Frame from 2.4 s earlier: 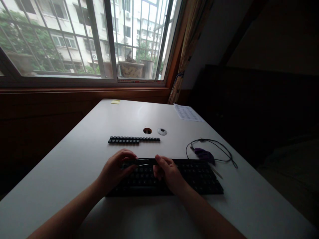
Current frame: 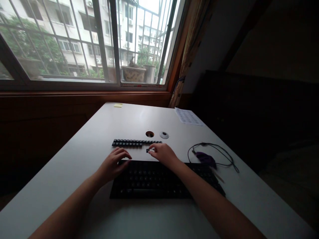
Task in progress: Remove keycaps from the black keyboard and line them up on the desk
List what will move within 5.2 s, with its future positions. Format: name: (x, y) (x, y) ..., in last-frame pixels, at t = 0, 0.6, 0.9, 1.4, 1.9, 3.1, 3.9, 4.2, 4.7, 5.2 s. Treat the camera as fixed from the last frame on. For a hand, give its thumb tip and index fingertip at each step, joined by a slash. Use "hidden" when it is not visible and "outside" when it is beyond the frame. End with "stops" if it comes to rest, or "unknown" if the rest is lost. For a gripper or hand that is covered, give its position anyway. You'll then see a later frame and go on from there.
wire keycap puller: (156, 151) (153, 150) (153, 152) (152, 153) (152, 153) (152, 151) (171, 159) (168, 161) (171, 161) (163, 163)
black keycap: (148, 151) (145, 149) (145, 149) (144, 146) stops
left hand: (130, 161)/(132, 160) (129, 163)/(130, 163) (129, 163)/(130, 163) (129, 163)/(130, 163) (129, 163)/(130, 163) (129, 163)/(130, 163) (129, 163)/(129, 162) (129, 163)/(129, 162) (128, 163)/(129, 163) (138, 169)/(140, 163)
right hand: (150, 152)/(149, 150) (147, 150)/(147, 147) (149, 151)/(146, 149) (148, 151)/(144, 145) (148, 152)/(145, 144) (149, 150)/(146, 140) (169, 152)/(172, 165) (164, 156)/(168, 166) (169, 154)/(180, 164) (163, 156)/(168, 171)

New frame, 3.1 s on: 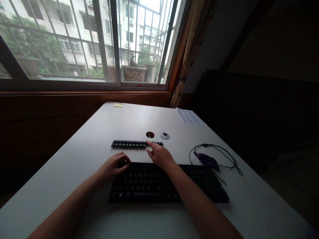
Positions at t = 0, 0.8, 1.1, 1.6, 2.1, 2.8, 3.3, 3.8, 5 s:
wire keycap puller: (153, 153) (172, 161) (169, 163) (172, 163) (163, 166) (157, 169) (157, 169) (166, 163) (160, 183)
black keycap: hidden hidden hidden hidden (150, 168) (142, 171) (141, 169) (139, 164) (146, 170)
left hand: (128, 165)/(130, 165) (128, 165)/(129, 164) (128, 165)/(129, 164) (127, 165)/(128, 165) (137, 172)/(140, 166) (140, 175)/(141, 170) (140, 172)/(140, 166) (137, 168)/(136, 161) (141, 177)/(142, 171)
right hand: (149, 151)/(146, 141) (170, 153)/(173, 167) (164, 158)/(169, 168) (170, 155)/(181, 167) (164, 158)/(169, 174) (159, 163)/(159, 179) (160, 165)/(162, 179) (170, 159)/(168, 169) (149, 174)/(148, 170)

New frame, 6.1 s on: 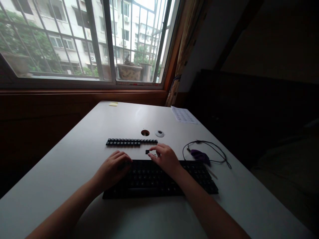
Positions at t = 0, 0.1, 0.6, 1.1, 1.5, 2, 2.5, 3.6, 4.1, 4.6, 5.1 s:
wire keycap puller: (157, 155) (153, 149) (149, 147) (152, 148) (150, 151) (149, 150) (148, 152) (148, 153) (147, 153) (154, 142) (166, 153)
black keycap: (148, 152) (146, 147) (144, 147) (144, 147) (144, 146) (143, 144) stops
right hand: (150, 154)/(149, 151) (148, 150)/(148, 147) (146, 148)/(146, 147) (148, 147)/(146, 146) (147, 149)/(144, 146) (146, 148)/(143, 144) (146, 149)/(142, 144) (146, 149)/(142, 144) (146, 149)/(142, 144) (150, 139)/(148, 138) (163, 144)/(165, 155)

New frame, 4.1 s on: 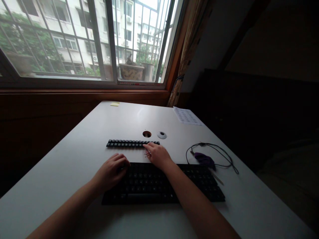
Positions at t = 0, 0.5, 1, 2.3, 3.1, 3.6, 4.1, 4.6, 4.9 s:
wire keycap puller: (149, 155) (156, 144) (169, 157) (173, 163) (173, 162) (174, 163) (168, 165) (181, 159) (169, 168)
left hand: (126, 167)/(129, 169) (126, 167)/(129, 169) (126, 167)/(129, 168) (126, 167)/(129, 168) (126, 167)/(128, 168) (126, 166)/(128, 168) (134, 174)/(137, 174) stops
right hand: (147, 151)/(143, 145) (152, 141)/(150, 140) (166, 147)/(168, 158) (170, 158)/(180, 167) (170, 157)/(180, 165) (171, 156)/(181, 165) (165, 158)/(175, 170) (176, 154)/(171, 156) (164, 170)/(156, 168)

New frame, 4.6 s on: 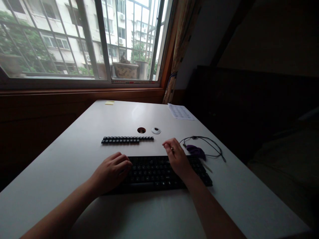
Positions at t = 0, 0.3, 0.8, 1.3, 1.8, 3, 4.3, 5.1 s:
wire keycap puller: (172, 150) (162, 159) (162, 163) (161, 161) (155, 145) (151, 145) (147, 146) (147, 146)
black keycap: hidden hidden hidden (156, 159) (148, 145) (143, 143) (141, 141) (141, 141)
left hand: (129, 168)/(132, 168) (128, 167)/(132, 167) (129, 167)/(132, 168) (128, 167)/(131, 168) (121, 159)/(124, 161) stops
right hand: (167, 146)/(163, 148) (157, 161)/(149, 160) (159, 161)/(152, 161) (158, 161)/(156, 160) (151, 145)/(150, 144) (148, 144)/(144, 143) (146, 146)/(142, 141) (146, 147)/(141, 141)

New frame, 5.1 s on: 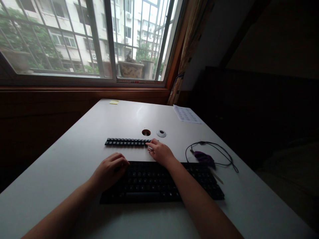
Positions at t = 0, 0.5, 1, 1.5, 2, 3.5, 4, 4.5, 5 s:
wire keycap puller: (152, 150) (151, 149) (160, 138) (183, 155) (180, 163) (170, 168) (160, 174) (159, 177) (158, 178)
black keycap: hidden hidden hidden hidden hidden (157, 172) (151, 180) (148, 182) (147, 186)
left hand: (126, 165)/(128, 167) (126, 165)/(128, 167) (125, 166)/(128, 167) (125, 165)/(127, 166) (125, 165)/(126, 167) (133, 173)/(137, 172) (141, 184)/(150, 182) (141, 188)/(149, 185) (145, 191)/(143, 192)
right hand: (150, 150)/(146, 144) (151, 151)/(146, 143) (158, 137)/(156, 138) (185, 143)/(182, 152) (175, 160)/(175, 162) (171, 165)/(169, 166) (161, 174)/(159, 173) (158, 178)/(157, 176) (157, 178)/(157, 179)

